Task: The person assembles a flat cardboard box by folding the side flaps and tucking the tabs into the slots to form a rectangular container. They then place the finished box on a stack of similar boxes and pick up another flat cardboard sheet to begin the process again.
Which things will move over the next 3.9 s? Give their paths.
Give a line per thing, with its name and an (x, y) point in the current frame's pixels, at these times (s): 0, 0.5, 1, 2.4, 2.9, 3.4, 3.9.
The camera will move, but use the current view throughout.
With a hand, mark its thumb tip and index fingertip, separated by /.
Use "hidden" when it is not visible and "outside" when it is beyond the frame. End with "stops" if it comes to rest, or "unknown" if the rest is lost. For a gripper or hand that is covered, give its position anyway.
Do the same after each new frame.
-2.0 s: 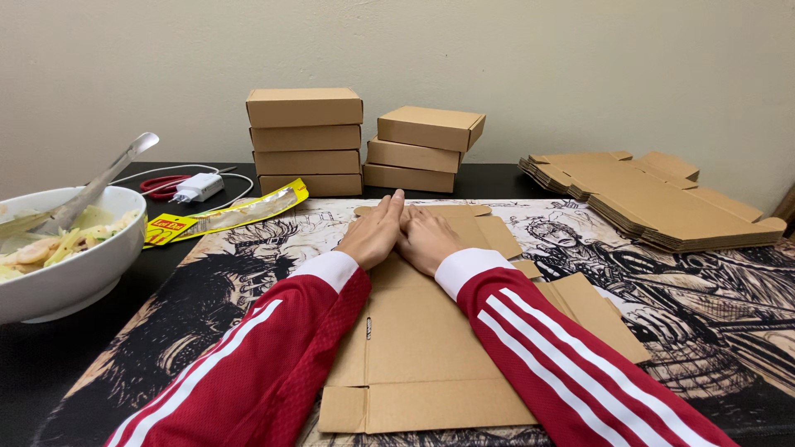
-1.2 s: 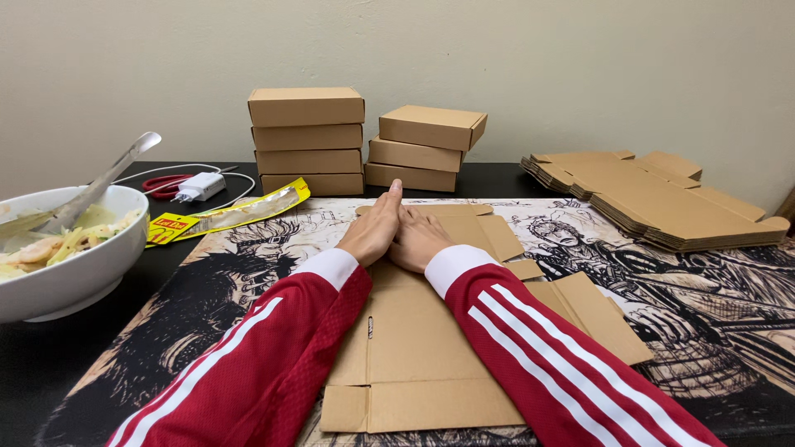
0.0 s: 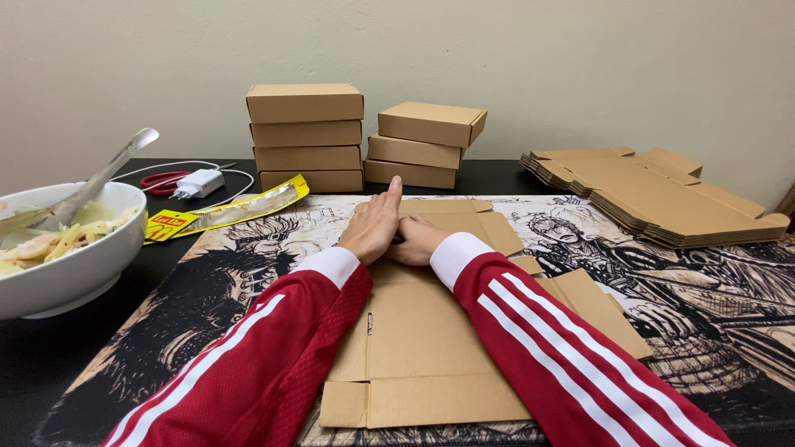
left hand: (397, 173)/(390, 192) (403, 178)/(385, 196) (411, 182)/(388, 197) (424, 211)/(398, 206) (428, 224)/(399, 209) (427, 222)/(400, 207) (423, 219)/(399, 205)
right hand: (372, 249)/(376, 245) (373, 251)/(375, 242) (380, 259)/(386, 245) (433, 260)/(443, 214) (483, 252)/(479, 216) (485, 236)/(473, 215) (480, 243)/(482, 249)

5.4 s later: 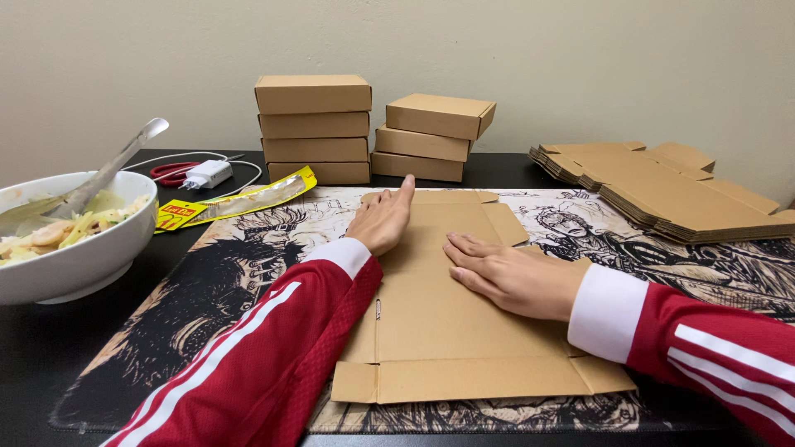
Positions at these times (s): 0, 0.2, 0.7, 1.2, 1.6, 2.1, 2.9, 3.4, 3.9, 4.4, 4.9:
flat unfolded cardboard box sheet: (447, 276) (447, 276) (447, 276) (447, 276) (447, 276) (460, 261) stops
left hand: (413, 174)/(400, 188) (407, 161)/(391, 186) (411, 164)/(392, 188) (424, 179)/(407, 190) (430, 201)/(405, 194) (436, 247)/(423, 239) (423, 271)/(402, 266) (415, 282)/(407, 257) (414, 300)/(410, 249) (408, 325)/(407, 254) (408, 366)/(407, 254)
right hand: (457, 269)/(443, 255) (435, 269)/(415, 250) (395, 276)/(372, 277) (425, 281)/(395, 270) (529, 285)/(491, 264) (550, 277)/(521, 250) (551, 281)/(524, 255) (559, 313)/(522, 252) (563, 299)/(527, 263) (565, 314)/(525, 264) (572, 348)/(528, 262)

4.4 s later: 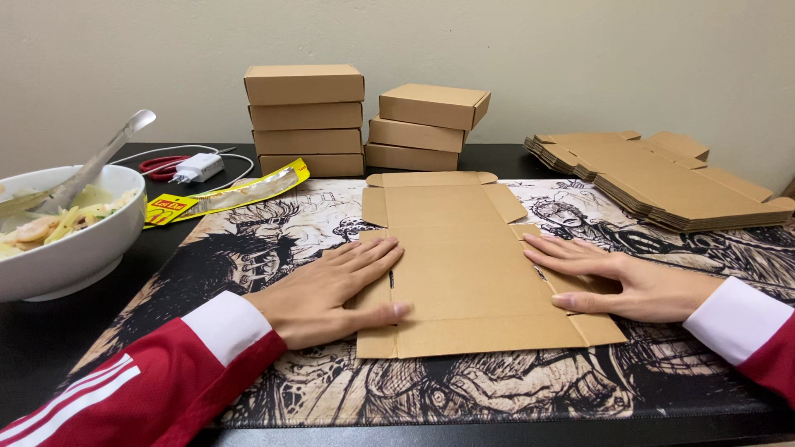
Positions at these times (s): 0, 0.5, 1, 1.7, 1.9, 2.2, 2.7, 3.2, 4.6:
left hand: (404, 316)/(403, 245) (405, 357)/(403, 245) (410, 327)/(407, 247) (411, 321)/(405, 249) (403, 315)/(389, 234) (376, 254)/(380, 209) (392, 241)/(389, 217) (416, 272)/(385, 232) (421, 321)/(394, 235)
right hand: (562, 303)/(522, 254) (569, 337)/(525, 251) (556, 309)/(521, 250) (456, 320)/(436, 258) (403, 315)/(390, 260) (373, 307)/(367, 260) (351, 312)/(347, 278) (411, 321)/(383, 261) (587, 300)/(566, 258)

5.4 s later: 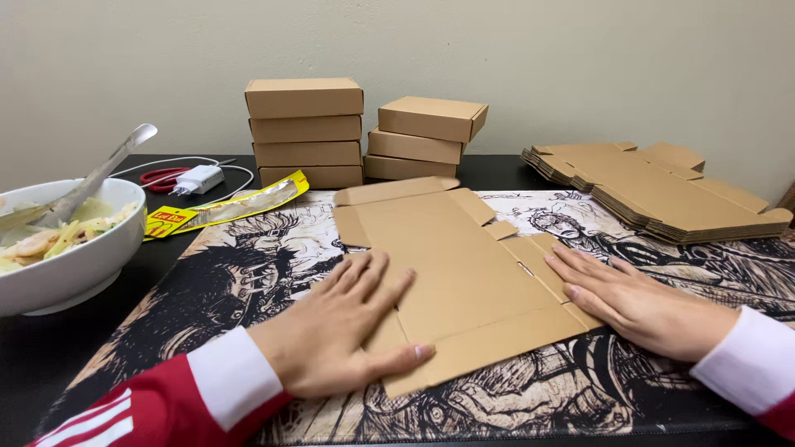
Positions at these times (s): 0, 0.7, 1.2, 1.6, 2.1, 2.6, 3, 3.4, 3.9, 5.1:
flat unfolded cardboard box sheet: (442, 258) (445, 278) (447, 276) (454, 273) (454, 272) (454, 270) (453, 266) (454, 265) (455, 266) (473, 261)
left hand: (430, 353)/(419, 270) (619, 364)/(597, 325) (587, 347)/(580, 337) (468, 233)/(455, 217) (466, 240)/(452, 219) (470, 245)/(453, 219) unknown
right hand: (578, 296)/(547, 259) (451, 234)/(476, 224) (447, 224)/(446, 212) (466, 231)/(457, 212) (485, 237)/(495, 219) (513, 243)/(514, 220) (515, 238)/(510, 217) (543, 258)/(527, 230) (564, 296)/(541, 254) (488, 213)/(493, 221)

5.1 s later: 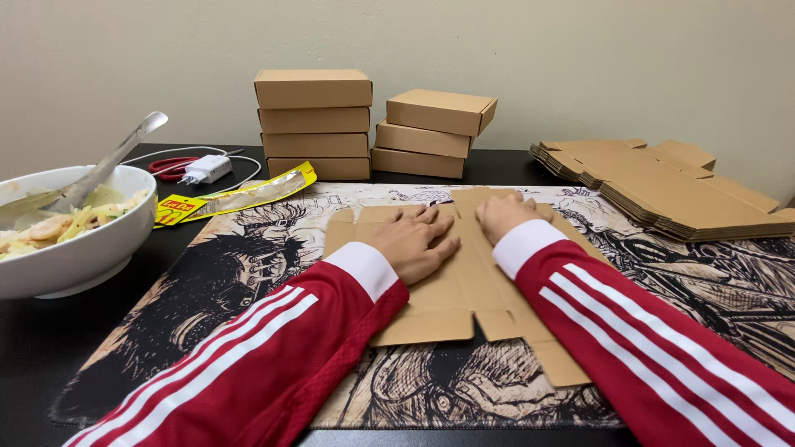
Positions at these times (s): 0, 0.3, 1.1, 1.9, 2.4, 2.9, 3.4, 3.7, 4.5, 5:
flat unfolded cardboard box sheet: (478, 257) (492, 257) (492, 257) (490, 258) (488, 257) (490, 258) (489, 259) (489, 258) (461, 250) (454, 249)
left hand: (457, 238)/(453, 218) (455, 238)/(449, 215) (442, 231)/(446, 217) (415, 215)/(416, 219) (393, 176)/(397, 199) (404, 180)/(408, 222) (410, 201)/(406, 213) (415, 212)/(410, 213) (460, 268)/(439, 234) (477, 291)/(452, 235)
right hand: (494, 209)/(499, 217) (496, 202)/(507, 211) (450, 223)/(467, 237) (413, 223)/(432, 239) (357, 247)/(369, 242) (348, 283)/(361, 241) (366, 316)/(372, 250) (430, 315)/(416, 238) (476, 309)/(457, 239) (556, 296)/(519, 244)

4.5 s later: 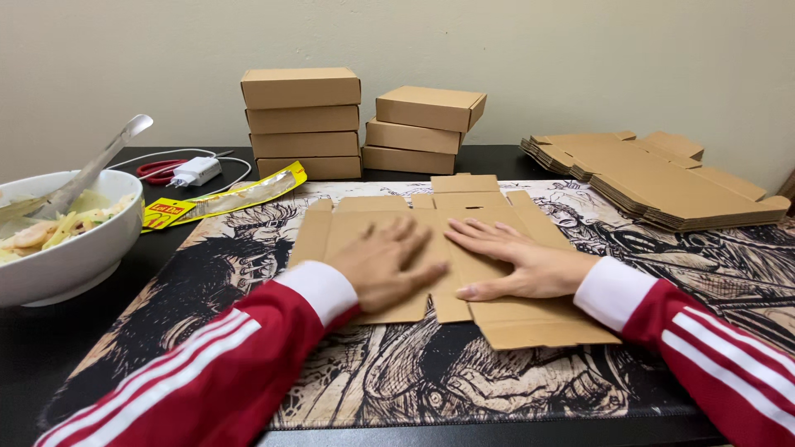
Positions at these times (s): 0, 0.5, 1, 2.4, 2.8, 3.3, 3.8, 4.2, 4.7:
left hand: (448, 263)/(427, 229) (464, 285)/(440, 230) (469, 284)/(455, 236) (483, 316)/(456, 235) (487, 319)/(455, 240) (486, 318)/(460, 243) (486, 310)/(461, 241) (477, 291)/(461, 241) (476, 293)/(472, 251)
right hand: (465, 303)/(446, 234) (544, 288)/(507, 237) (551, 288)/(523, 238) (515, 290)/(477, 250) (502, 239)/(482, 216) (481, 213)/(476, 196) (481, 206)/(471, 193) (482, 208)/(473, 203) (505, 207)/(498, 215)

